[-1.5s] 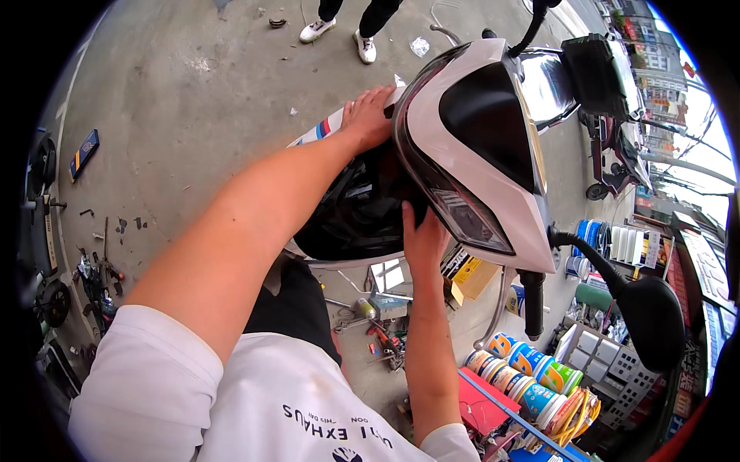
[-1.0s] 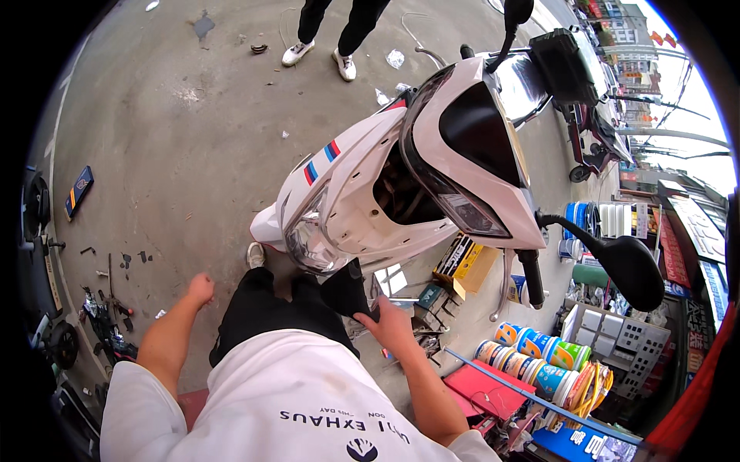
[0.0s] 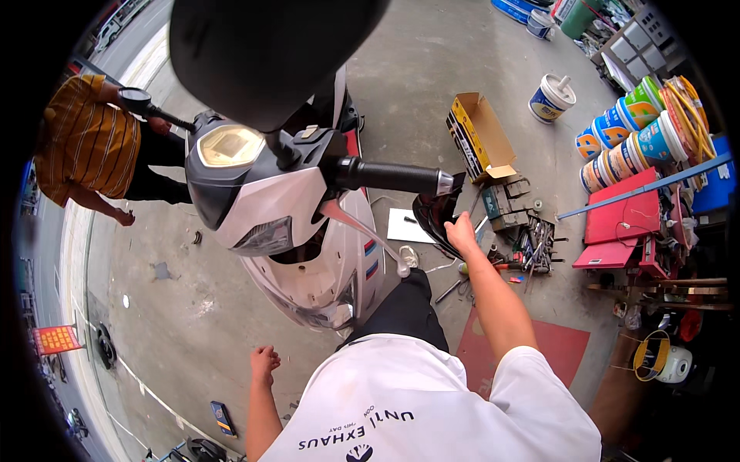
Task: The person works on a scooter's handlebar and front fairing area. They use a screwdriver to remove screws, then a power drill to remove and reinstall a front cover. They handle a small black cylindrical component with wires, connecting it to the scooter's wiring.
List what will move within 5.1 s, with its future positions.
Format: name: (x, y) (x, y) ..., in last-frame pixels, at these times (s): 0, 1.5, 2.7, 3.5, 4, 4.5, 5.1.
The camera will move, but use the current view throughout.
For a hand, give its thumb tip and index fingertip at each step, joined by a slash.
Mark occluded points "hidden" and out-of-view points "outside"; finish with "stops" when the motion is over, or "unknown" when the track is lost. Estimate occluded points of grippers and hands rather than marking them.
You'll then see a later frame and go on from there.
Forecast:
glossy black front cover panel with white underside: (437, 215) (319, 160) (319, 160) hidden hidden hidden hidden
black cylindrical horn with red and black wires: hidden (327, 217) (379, 250) (299, 256) (306, 250) (309, 239) (310, 239)
left hand: (271, 346)/(272, 347) (342, 284)/(301, 289) (327, 250)/(331, 249) (288, 271)/(287, 256) (302, 263)/(304, 256) (313, 255)/(302, 247) (306, 252)/(304, 245)
right hand: (446, 224)/(460, 218) (333, 219)/(319, 214) (369, 230)/(357, 235) (311, 255)/(303, 231) (318, 248)/(297, 225) (304, 242)/(296, 215) (290, 229)/(306, 224)

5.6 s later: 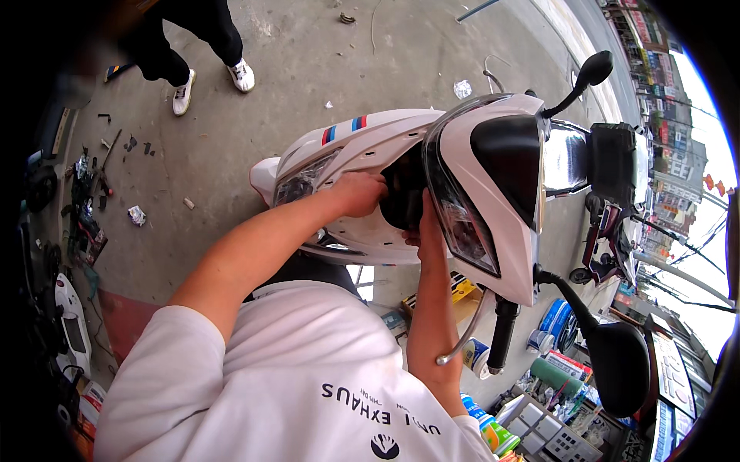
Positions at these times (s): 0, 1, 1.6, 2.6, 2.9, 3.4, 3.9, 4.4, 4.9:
black cylindrical horn with red and black wires: (400, 203) (405, 201) (402, 209) (411, 205) (408, 204) (405, 203) (391, 203) (392, 202) (338, 228)
left hand: (378, 205)/(382, 197) (342, 208)/(355, 191) (391, 217)/(409, 194) (387, 205)/(391, 194) (395, 200)/(389, 200) (375, 191)/(386, 190) (359, 196)/(372, 189) (366, 199)/(379, 189) (319, 234)/(325, 215)
right hand: (425, 191)/(418, 203) (408, 200)/(417, 195) (426, 229)/(425, 203) (424, 218)/(432, 206) (408, 215)/(436, 199) (397, 214)/(429, 194) (404, 216)/(415, 192) (392, 214)/(414, 198) (329, 245)/(371, 222)

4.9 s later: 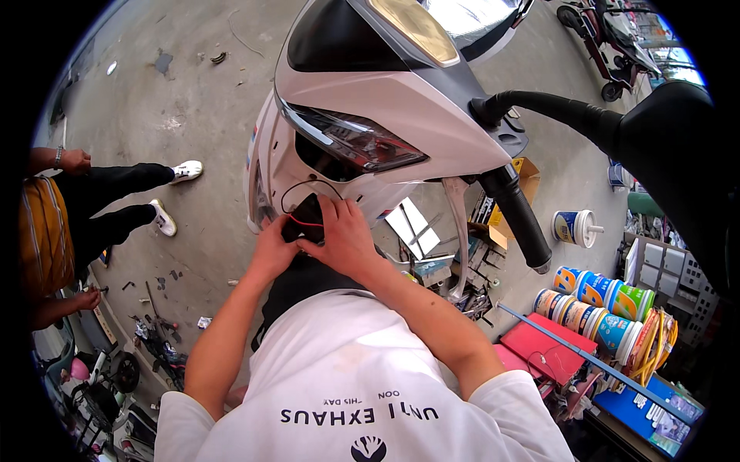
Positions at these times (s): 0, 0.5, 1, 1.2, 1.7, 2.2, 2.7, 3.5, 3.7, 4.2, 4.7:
black cylindrical horn with red and black wires: (308, 222) (311, 221) (319, 219) (327, 228) (332, 231) (337, 234) (350, 231) (372, 225) (358, 219) (311, 255) (298, 299)
left hand: (301, 238)/(296, 219) (294, 235)/(286, 219) (306, 238)/(299, 220) (310, 246)/(303, 226) (310, 244)/(306, 227) (309, 242)/(318, 233) (326, 252)/(334, 248) (337, 239)/(344, 236) (340, 232)/(337, 237) (300, 265)/(298, 282) (297, 325)/(296, 332)
right hand: (305, 244)/(322, 196) (383, 201)/(376, 208) (323, 213)/(348, 183) (339, 227)/(347, 198) (336, 237)/(347, 222) (361, 214)/(359, 218) (312, 215)/(314, 203) (367, 237)/(377, 218) (356, 236)/(368, 212) (399, 203)/(396, 203) (392, 130)/(393, 130)

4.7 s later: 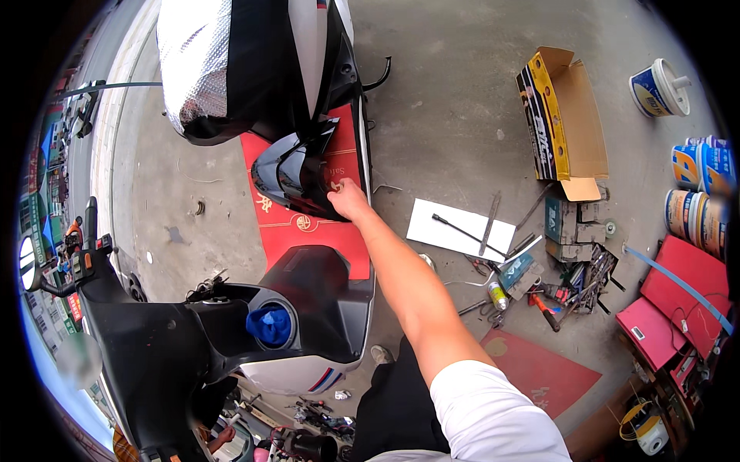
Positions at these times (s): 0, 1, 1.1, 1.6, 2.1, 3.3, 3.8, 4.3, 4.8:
glossy black front cover panel with white underside: (295, 174) (290, 237) (290, 237) (290, 237) hidden hidden hidden hidden hidden
black cylindrical horn with red and black wires: (310, 446) (321, 460) (311, 457) (252, 409) (217, 381) (216, 392) outside stops
gray and red cordless drill: hidden (317, 176) (327, 187) (462, 328) (307, 455) (277, 428) stops
left hand: outside outside outside (267, 416)/(265, 422) (231, 387)/(249, 371) (240, 414)/(246, 409) outside stops
right hand: (332, 194)/(343, 183) (325, 164)/(313, 158) (342, 174)/(326, 165) (445, 345)/(459, 340) outside/(314, 458) (268, 434)/(276, 431) (272, 436)/(281, 433) (275, 442)/(284, 438) (277, 444)/(285, 439)

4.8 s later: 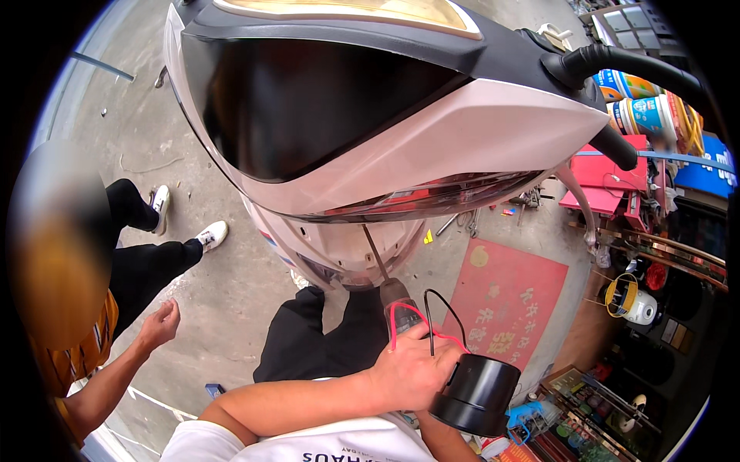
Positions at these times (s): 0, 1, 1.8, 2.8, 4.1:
black cylindrical horn with red and black wires: (475, 394) (306, 234) (278, 225) (317, 211) (351, 161)
gray and red cordless drill: (401, 314) (389, 320) (386, 336) (452, 351) (489, 324)
small dark screw: hidden (368, 224) hidden (406, 242) (462, 230)
left hand: (446, 382)/(455, 361) (338, 235)/(339, 224) (312, 219)/(320, 213) (332, 238)/(322, 230) (354, 179)/(343, 178)
right hand: (389, 364)/(399, 344) (403, 340)/(412, 324) (410, 348)/(418, 330) (429, 378)/(438, 350) (469, 346)/(475, 333)

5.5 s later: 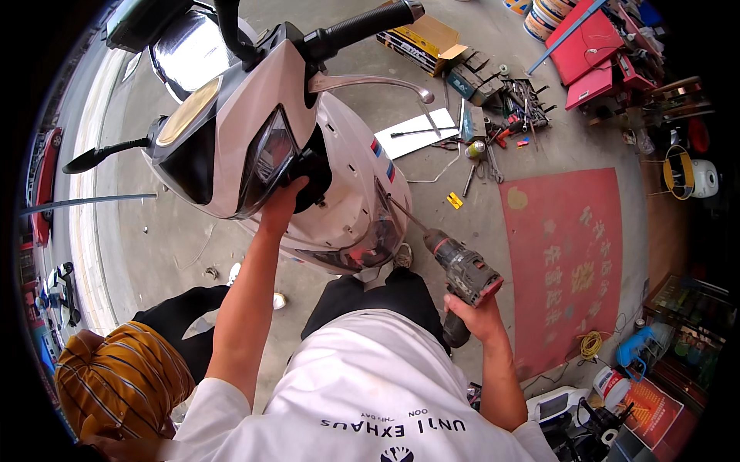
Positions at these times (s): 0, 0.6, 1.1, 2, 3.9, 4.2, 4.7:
black cylindrical horn with red and black wires: (308, 180) (306, 170) (299, 162) (305, 167) (313, 177) (300, 172) (296, 176)
gray and red cordless drill: (466, 271) (470, 261) (464, 263) (456, 240) (467, 233) (475, 237) (483, 241)
small dark screw: (390, 199) (391, 187) (383, 184) (369, 178) (360, 186) (361, 181) (375, 177)
left hand: (306, 179)/(296, 170) (304, 176)/(292, 156) (301, 179)/(289, 163) (310, 184)/(304, 175) (313, 192)/(308, 209) (309, 190)/(303, 205) (306, 194)/(301, 210)
right hand: (448, 299)/(453, 283) (452, 290)/(456, 272) (451, 290)/(453, 276) (443, 270)/(446, 246) (458, 265)/(454, 244) (465, 265)/(460, 248) (472, 268)/(464, 253)

